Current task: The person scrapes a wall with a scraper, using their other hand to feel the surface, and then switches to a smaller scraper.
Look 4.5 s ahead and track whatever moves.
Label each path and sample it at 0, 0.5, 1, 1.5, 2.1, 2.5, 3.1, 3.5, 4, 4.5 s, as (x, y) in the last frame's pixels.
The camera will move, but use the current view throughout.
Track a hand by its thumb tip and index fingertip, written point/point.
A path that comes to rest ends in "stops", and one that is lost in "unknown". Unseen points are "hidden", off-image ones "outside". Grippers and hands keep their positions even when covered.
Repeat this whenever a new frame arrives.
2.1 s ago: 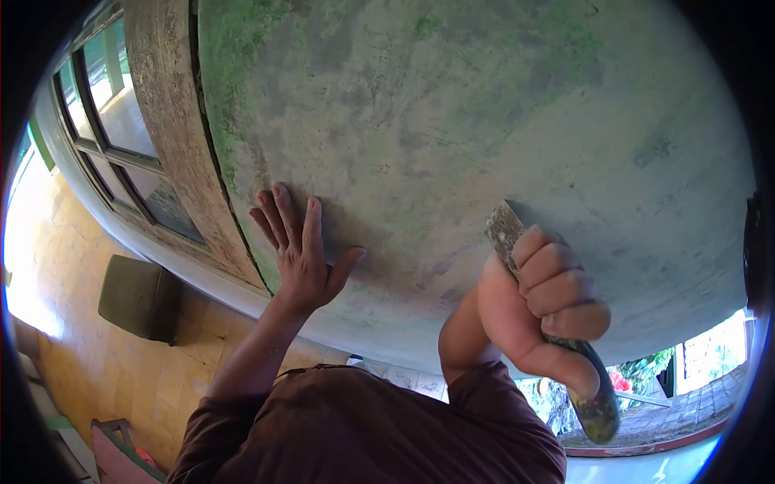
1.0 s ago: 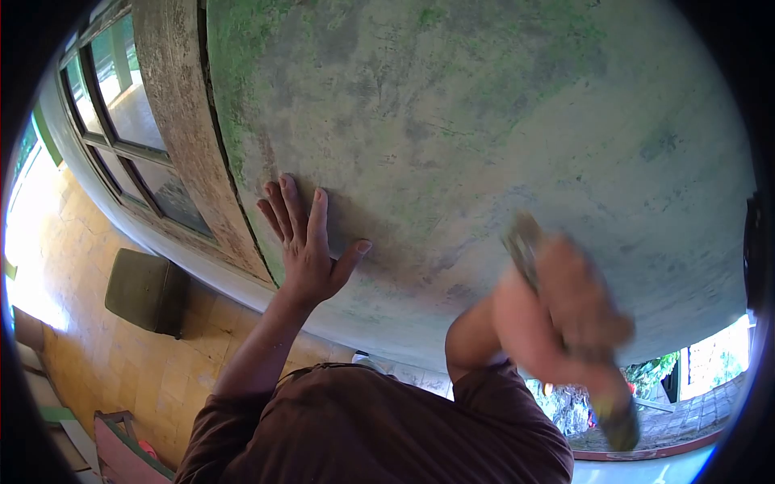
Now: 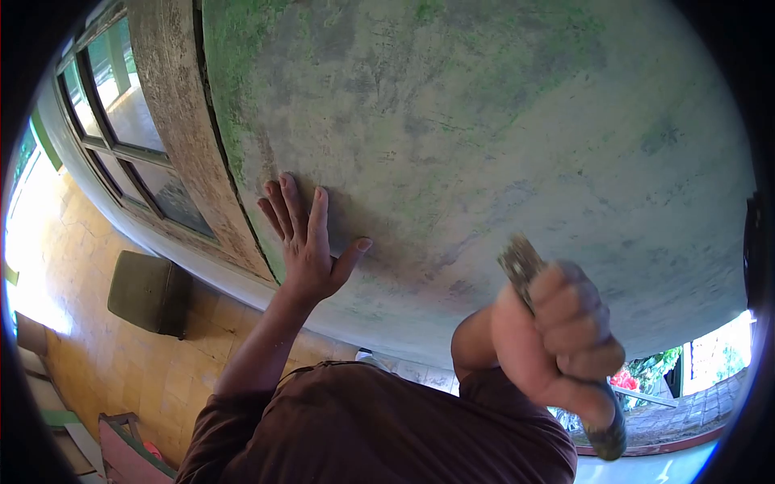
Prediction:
metal scraper with worn yellow-green handle: (564, 341) (553, 324) (559, 311) (555, 306) (560, 315) (571, 356) (566, 340) (556, 317) (557, 309) (563, 303)
right hand: (595, 413)/(561, 349) (588, 396)/(549, 333) (598, 396)/(562, 334) (599, 377)/(557, 321) (605, 379)/(559, 329) (603, 410)/(570, 358) (610, 387)/(564, 342) (600, 373)/(553, 321) (598, 369)/(552, 319) (611, 381)/(565, 330)

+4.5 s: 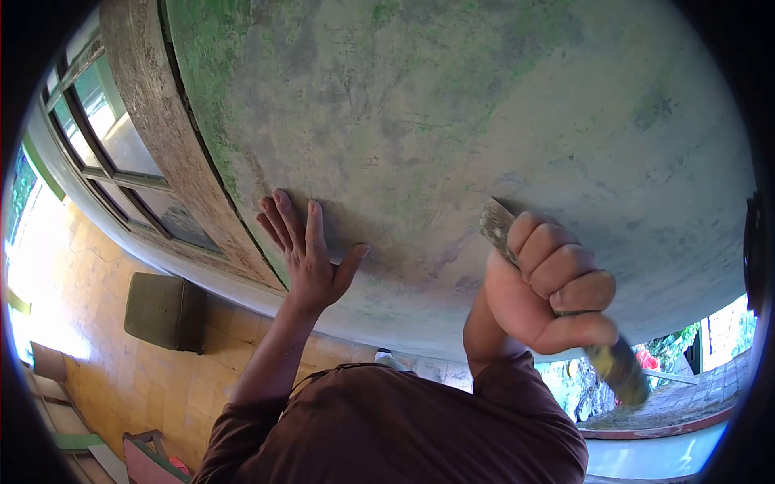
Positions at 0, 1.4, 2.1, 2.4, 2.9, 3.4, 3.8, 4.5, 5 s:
metal scraper with worn yellow-green handle: (562, 296) (586, 302) (603, 334) (601, 324) (603, 339) (605, 322) (603, 313) (610, 333) (609, 315)
right hand: (616, 376)/(566, 324) (627, 380)/(586, 323) (645, 380)/(609, 339) (645, 381)/(601, 335) (646, 388)/(607, 344) (653, 362)/(608, 328) (648, 378)/(608, 341) (653, 364)/(608, 331) (650, 361)/(606, 325)

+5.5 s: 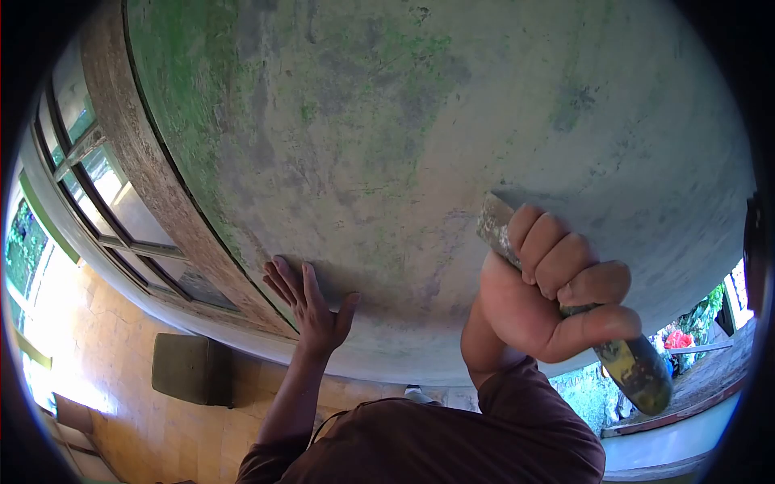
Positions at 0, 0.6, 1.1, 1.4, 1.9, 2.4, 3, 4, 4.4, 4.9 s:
metal scraper with worn yellow-green handle: (574, 299) (584, 310) (578, 297) (582, 308) (591, 297) (601, 286) (608, 295) (611, 313) (624, 296) (635, 284)
right hand: (636, 345)/(579, 315) (647, 337)/(584, 320) (640, 336)/(581, 314) (649, 349)/(591, 328) (651, 338)/(594, 317) (661, 328)/(608, 311) (668, 333)/(612, 320) (662, 331)/(609, 312) (682, 331)/(632, 316) (685, 321)/(639, 302)

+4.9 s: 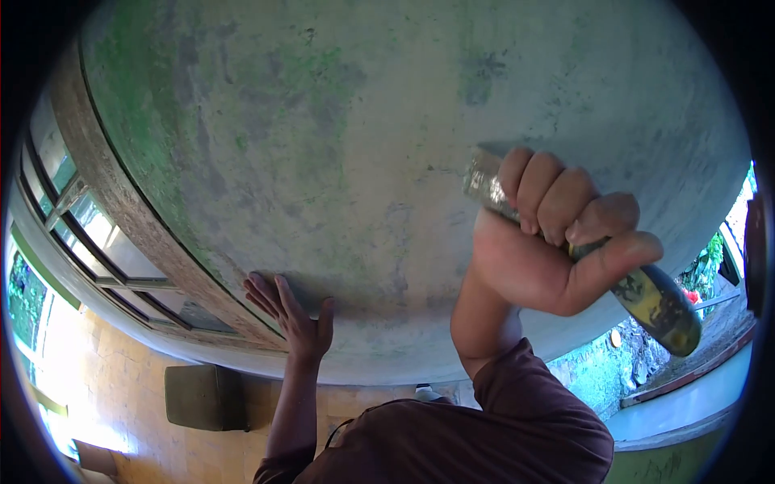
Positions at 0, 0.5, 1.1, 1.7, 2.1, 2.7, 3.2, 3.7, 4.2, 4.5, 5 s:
metal scraper with worn yellow-green handle: (584, 244) (576, 234) (615, 284) (455, 404) (527, 394) hidden hidden hidden hidden hidden hidden
left hand: (329, 298)/(275, 273) (330, 298)/(273, 273) (329, 303)/(271, 280) (465, 424)/(452, 403) (515, 419)/(510, 412) (468, 424)/(458, 406) (443, 429)/(435, 413) (438, 434)/(430, 419) stops
right hand: (657, 277)/(590, 263) (649, 255)/(584, 248) (658, 284)/(600, 272) (457, 417)/(449, 411) (532, 398)/(529, 395) unknown

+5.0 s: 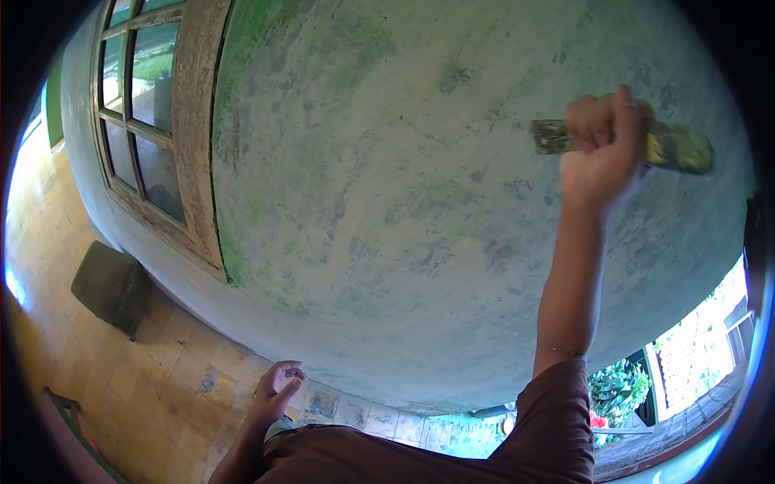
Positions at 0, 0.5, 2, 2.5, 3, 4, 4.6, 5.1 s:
metal scraper with worn yellow-green handle: (622, 143) (607, 133) (623, 158) (627, 162) (631, 158) (620, 151) (632, 174) (627, 173)
right hand: (623, 91)/(623, 142) (616, 90)/(622, 136) (625, 101)/(616, 143) (627, 94)/(614, 144) (631, 95)/(622, 134) (632, 100)/(621, 144) (630, 105)/(617, 144) (636, 109)/(622, 151)

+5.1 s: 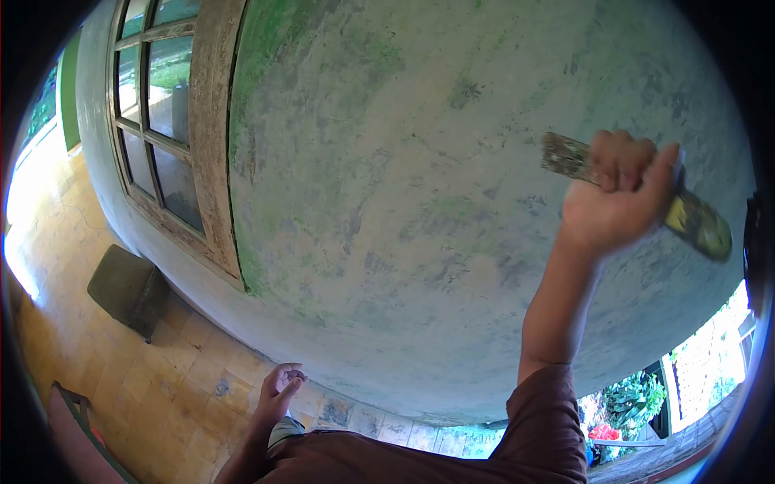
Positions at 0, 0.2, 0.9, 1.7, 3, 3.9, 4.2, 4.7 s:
metal scraper with worn yellow-green handle: (638, 190) (628, 171) (625, 170) (600, 158) (605, 159) (570, 197) (575, 217) (563, 203)
left hand: (300, 381)/(300, 367) (299, 381)/(299, 368) (295, 381)/(295, 369) (299, 380)/(299, 368) (303, 379)/(303, 368) (275, 235)/(265, 210) (310, 222)/(280, 171) unknown
right hand: (647, 123)/(633, 168) (647, 121)/(634, 165) (636, 117)/(628, 157) (626, 119)/(622, 156) (612, 103)/(611, 140) (635, 223)/(591, 231) (632, 229)/(591, 237) (622, 226)/(582, 230)

